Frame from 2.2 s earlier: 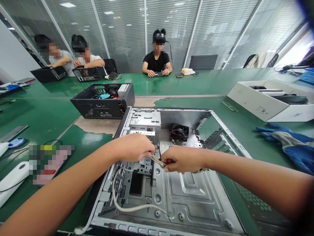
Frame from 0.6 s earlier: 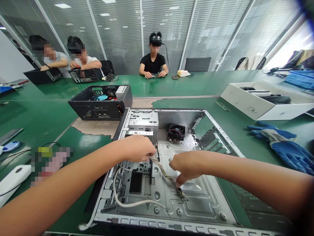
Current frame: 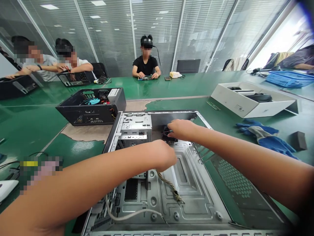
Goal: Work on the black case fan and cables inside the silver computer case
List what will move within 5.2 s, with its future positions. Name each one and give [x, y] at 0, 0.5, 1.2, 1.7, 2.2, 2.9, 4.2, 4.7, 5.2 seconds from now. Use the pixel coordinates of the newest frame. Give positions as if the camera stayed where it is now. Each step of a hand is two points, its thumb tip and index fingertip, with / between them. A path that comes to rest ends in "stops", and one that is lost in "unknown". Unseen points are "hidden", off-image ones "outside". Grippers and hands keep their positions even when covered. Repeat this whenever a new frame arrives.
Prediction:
twisted grey cable bundle: [166, 182] [161, 175] stops
left hand: [156, 166]/[160, 169] [164, 165]/[161, 165] [164, 160]/[160, 156] [168, 134]/[168, 129] [167, 126]/[165, 127] [160, 133]/[161, 133] [161, 132]/[161, 134] [159, 133]/[159, 136] [163, 135]/[161, 137]
right hand: [170, 135]/[172, 133] [172, 131]/[173, 136] [172, 122]/[174, 128] [172, 127]/[176, 134] [171, 133]/[172, 135] [169, 135]/[168, 140] stops

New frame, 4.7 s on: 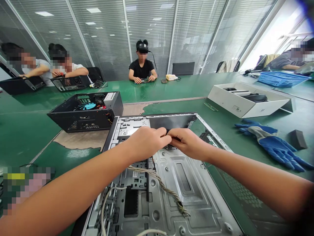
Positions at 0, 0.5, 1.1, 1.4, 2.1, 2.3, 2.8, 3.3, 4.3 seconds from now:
left hand: [159, 140]/[160, 142] [164, 141]/[161, 144] [166, 146]/[164, 143] [163, 139]/[164, 139] [164, 144]/[163, 139] [163, 139]/[162, 138] stops

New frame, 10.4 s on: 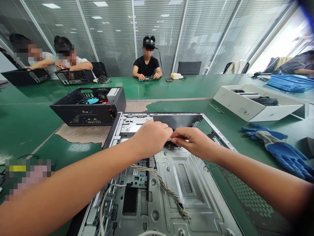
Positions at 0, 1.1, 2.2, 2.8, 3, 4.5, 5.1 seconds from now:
right hand: [173, 139]/[174, 144] [173, 139]/[175, 144] [174, 138]/[178, 143] [176, 136]/[179, 142] [176, 137]/[181, 142] [176, 138]/[178, 143] [176, 137]/[182, 143]

